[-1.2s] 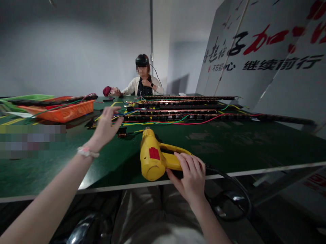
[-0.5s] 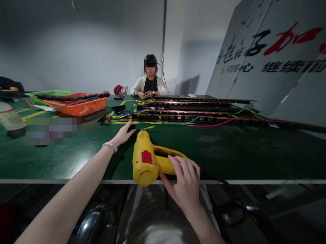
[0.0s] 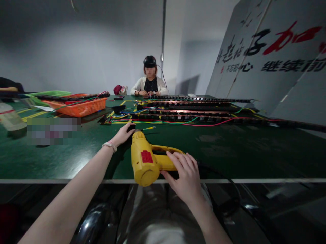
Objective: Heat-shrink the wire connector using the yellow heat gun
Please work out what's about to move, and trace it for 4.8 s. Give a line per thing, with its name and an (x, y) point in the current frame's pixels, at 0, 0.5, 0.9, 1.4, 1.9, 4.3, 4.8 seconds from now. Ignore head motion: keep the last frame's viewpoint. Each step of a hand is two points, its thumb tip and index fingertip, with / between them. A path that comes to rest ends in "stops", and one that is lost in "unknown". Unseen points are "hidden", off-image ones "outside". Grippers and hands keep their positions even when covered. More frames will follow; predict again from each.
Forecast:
yellow heat gun: (149, 159) (167, 151) (166, 152) (149, 154) (143, 157) (145, 156) (147, 156)
right hand: (162, 169)/(168, 153) (179, 163)/(185, 149) (177, 165)/(185, 152) (162, 169)/(168, 155) (159, 170)/(163, 156) (161, 168)/(164, 154) (164, 168)/(166, 153)

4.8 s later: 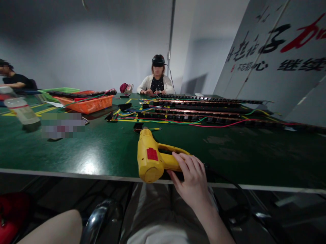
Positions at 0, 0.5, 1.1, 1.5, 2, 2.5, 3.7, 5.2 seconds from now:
yellow heat gun: (154, 156) (174, 153) (161, 154) (149, 156) (166, 153) (170, 151) (145, 157) (148, 151)
right hand: (171, 168)/(174, 154) (189, 166)/(192, 152) (175, 153)/(179, 161) (159, 166)/(167, 159) (176, 165)/(182, 155) (178, 165)/(188, 156) (155, 171)/(164, 161) (157, 164)/(166, 157)

